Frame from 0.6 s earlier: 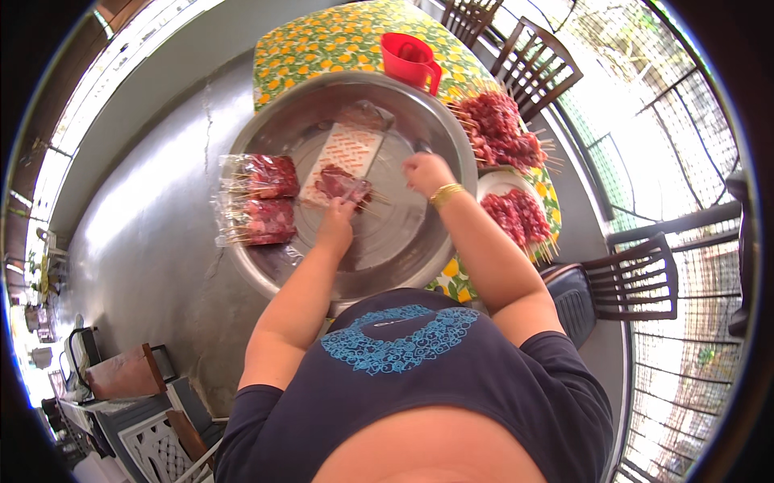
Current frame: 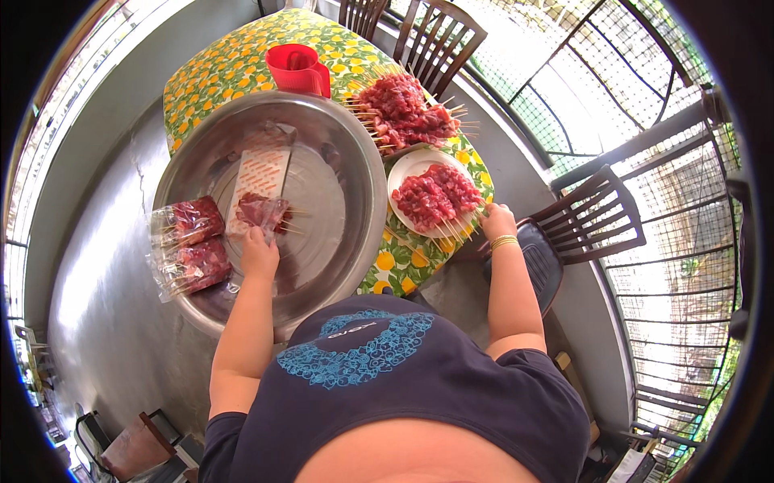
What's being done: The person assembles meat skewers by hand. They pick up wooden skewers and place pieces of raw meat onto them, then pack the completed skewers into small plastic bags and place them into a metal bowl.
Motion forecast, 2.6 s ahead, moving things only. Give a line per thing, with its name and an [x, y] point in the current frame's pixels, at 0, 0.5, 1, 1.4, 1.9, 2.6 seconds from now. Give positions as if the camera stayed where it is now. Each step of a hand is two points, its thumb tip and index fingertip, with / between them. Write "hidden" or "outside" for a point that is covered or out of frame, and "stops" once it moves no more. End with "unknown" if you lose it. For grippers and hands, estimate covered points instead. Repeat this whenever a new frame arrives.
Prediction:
raw meat skewer: [461, 188] [462, 186] [456, 160] [307, 228] [300, 222] [293, 222]
right hand: [480, 216]/[486, 208] [479, 214]/[481, 215] [483, 191]/[486, 193] [351, 228]/[348, 230] [346, 221]/[337, 220] [323, 228]/[322, 227]

